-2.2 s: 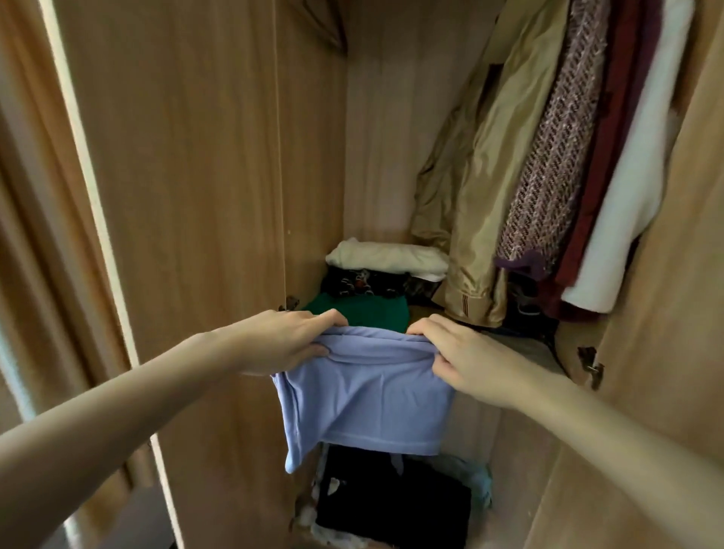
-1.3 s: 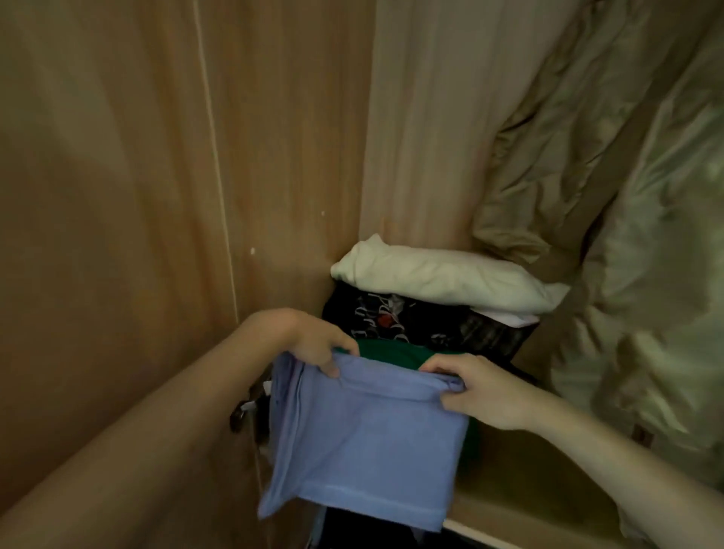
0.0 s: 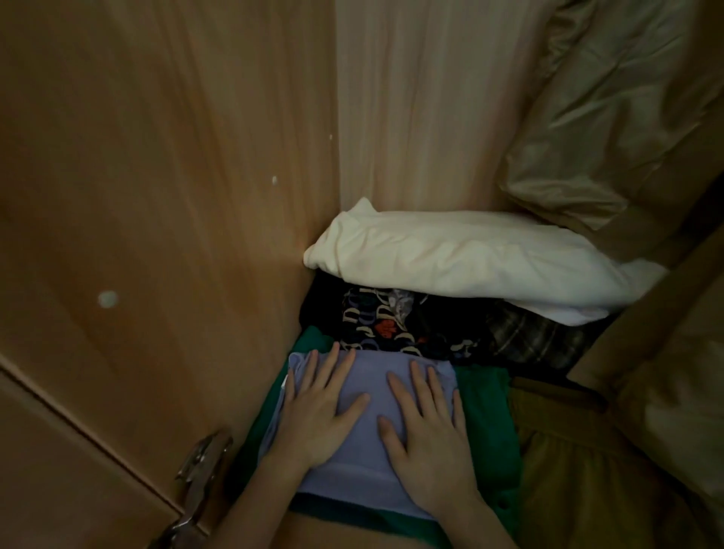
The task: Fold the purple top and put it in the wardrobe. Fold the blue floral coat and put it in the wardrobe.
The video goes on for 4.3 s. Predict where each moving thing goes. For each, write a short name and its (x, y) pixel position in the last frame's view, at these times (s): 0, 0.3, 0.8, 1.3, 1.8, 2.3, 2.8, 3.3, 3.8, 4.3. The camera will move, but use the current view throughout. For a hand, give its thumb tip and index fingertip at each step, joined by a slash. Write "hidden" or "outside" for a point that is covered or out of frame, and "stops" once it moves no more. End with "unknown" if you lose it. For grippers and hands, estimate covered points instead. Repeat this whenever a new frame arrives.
left hand: (365, 397)/(349, 347) (370, 401)/(361, 357) outside/(513, 466) outside unknown
right hand: (381, 417)/(391, 370) (386, 430)/(396, 378) outside/(596, 495) unknown

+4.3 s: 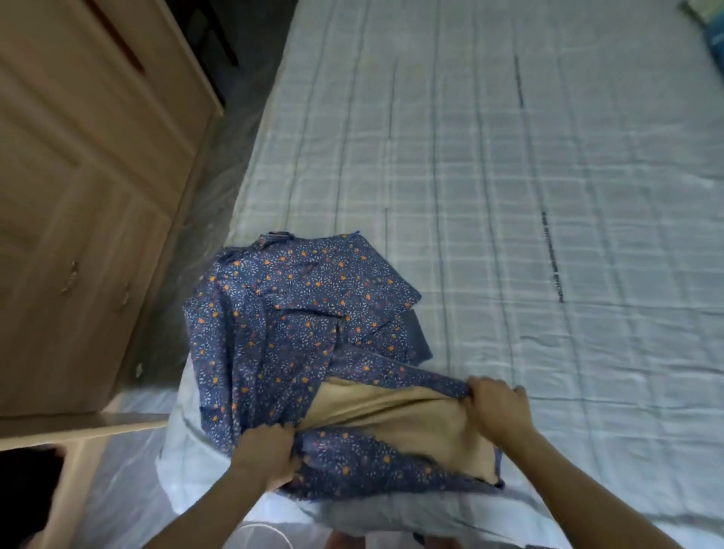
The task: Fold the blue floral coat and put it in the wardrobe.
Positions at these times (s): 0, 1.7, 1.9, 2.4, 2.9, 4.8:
blue floral coat: (317, 368) (409, 381) (435, 371) (460, 296) (449, 211) (442, 284)
left hand: (298, 452)/(287, 431) (348, 330)/(353, 305) (346, 315)/(333, 308) (339, 218)/(338, 222) (377, 129)/(362, 125) (385, 354)/(383, 363)
right hand: (470, 395)/(471, 397) (504, 321)/(507, 323) (558, 313)/(568, 311) (561, 218)/(563, 220) (544, 127)/(556, 124) (420, 351)/(419, 332)

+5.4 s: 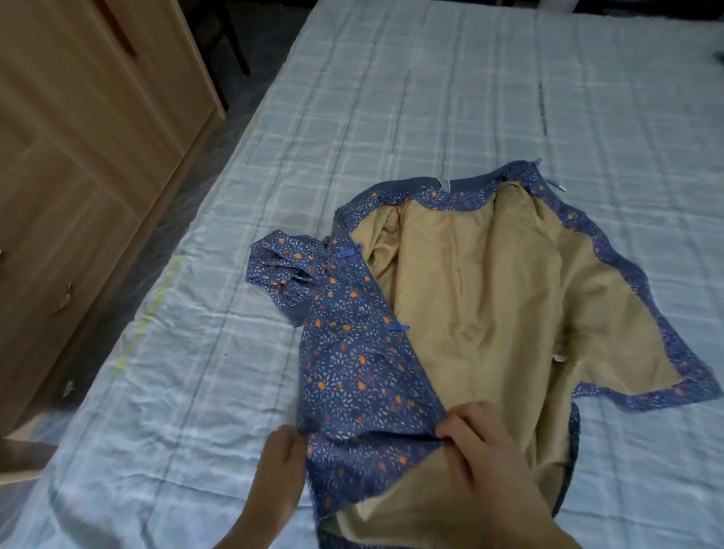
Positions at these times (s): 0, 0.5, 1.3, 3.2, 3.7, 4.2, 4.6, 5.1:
blue floral coat: (447, 345) (475, 363) (463, 336) (320, 315) (343, 309) (399, 326) (446, 323) (489, 355)
left hand: (308, 441)/(303, 451) (346, 470)/(363, 462) (270, 331)/(286, 320) (50, 374)/(32, 359) (98, 374)/(83, 381) (69, 356)/(65, 363) (281, 247)/(275, 249) (480, 384)/(479, 358)
right hand: (445, 432)/(439, 428) outside/(499, 493) (424, 375)/(440, 334) (237, 269)/(248, 270) (237, 350)/(239, 328) (345, 334)/(366, 300) (420, 346)/(408, 322) (607, 398)/(597, 381)

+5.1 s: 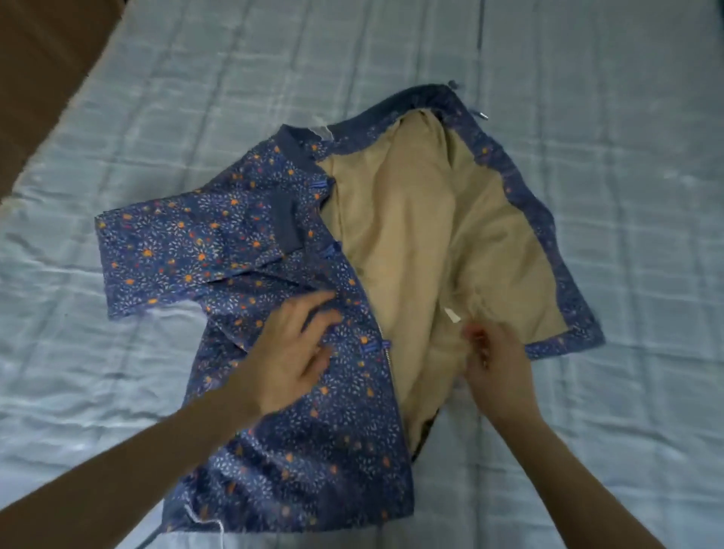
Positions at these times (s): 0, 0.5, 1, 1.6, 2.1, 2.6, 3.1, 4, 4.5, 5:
blue floral coat: (345, 311) (353, 303) (387, 303) (435, 323) (397, 324) (358, 309) (345, 264) (353, 263) (358, 250) (365, 249)
left hand: (329, 344)/(334, 315) (356, 427)/(347, 388) (465, 486)/(477, 437) (544, 356)/(544, 363) (413, 321)/(414, 329) (378, 242)/(381, 233) (375, 198)/(379, 175) (375, 188)/(369, 155) (372, 190)/(370, 156) (377, 173)/(371, 161)
right hand: (474, 353)/(466, 336) (521, 351)/(515, 330) (653, 419)/(634, 401) (688, 383)/(699, 387) (459, 447)/(432, 442) (507, 293)/(496, 274) (386, 182)/(393, 160) (529, 136)/(559, 138) (435, 192)/(435, 192) (592, 155)/(601, 152)

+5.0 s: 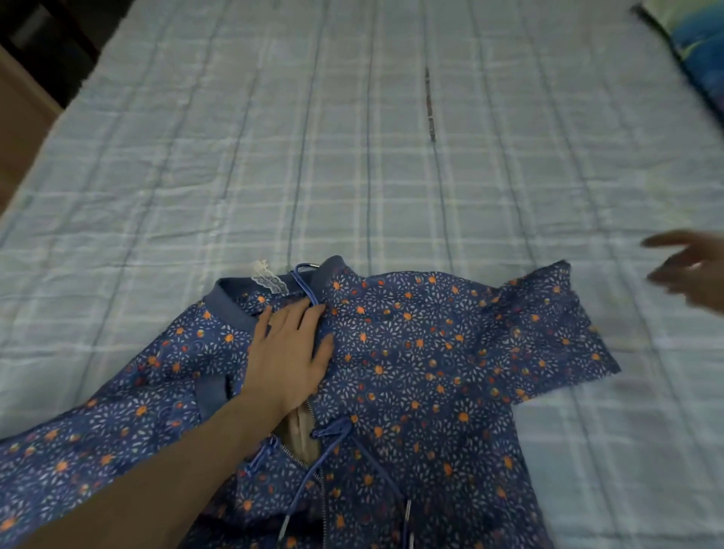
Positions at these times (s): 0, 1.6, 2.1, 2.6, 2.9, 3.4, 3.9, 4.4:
blue floral coat: (328, 436) (339, 415) (335, 433) (328, 459) (282, 477) (247, 463) (205, 477) (297, 416)
left hand: (330, 331)/(324, 304) (310, 241)/(300, 257) (353, 254)/(339, 236) (374, 391)/(380, 350) (207, 486)/(192, 441) outside (215, 468)/(210, 381) (179, 468)/(176, 406)

